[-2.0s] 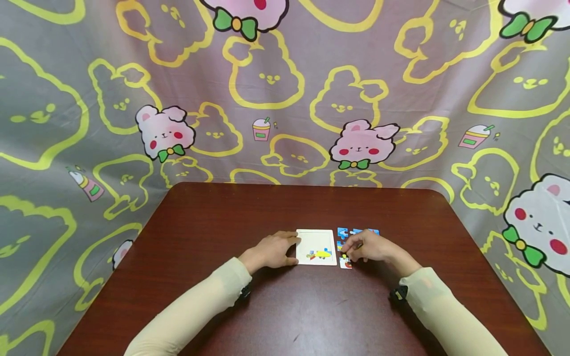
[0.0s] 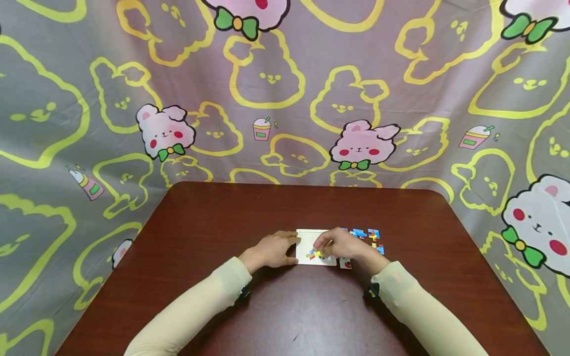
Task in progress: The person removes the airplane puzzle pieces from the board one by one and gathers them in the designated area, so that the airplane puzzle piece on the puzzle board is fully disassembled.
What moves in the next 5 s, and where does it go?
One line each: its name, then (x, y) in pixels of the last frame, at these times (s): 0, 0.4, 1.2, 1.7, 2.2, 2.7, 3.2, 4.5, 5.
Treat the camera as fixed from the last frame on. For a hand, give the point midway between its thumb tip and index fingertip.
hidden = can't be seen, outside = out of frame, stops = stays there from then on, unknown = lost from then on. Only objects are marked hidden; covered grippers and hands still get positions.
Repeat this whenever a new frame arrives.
yellow, gray and white puzzle piece: (315, 256) (315, 256) (314, 255) (315, 254) (320, 252) (331, 254) (347, 255) (363, 263) (362, 263)
right hand: (318, 253) (317, 251) (316, 252) (317, 251) (322, 248) (334, 248) (348, 251) (363, 256) (356, 252)

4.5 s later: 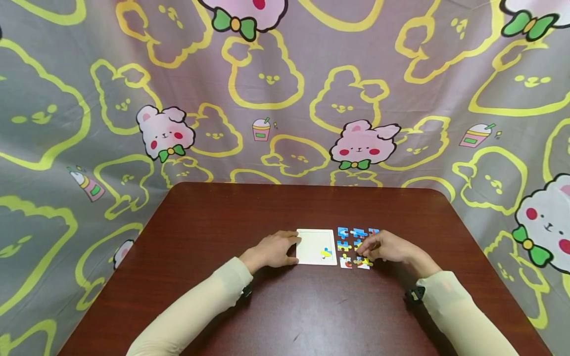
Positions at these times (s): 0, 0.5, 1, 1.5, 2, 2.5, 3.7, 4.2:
right hand: (364, 256) (356, 252) (343, 249) (333, 250) stops

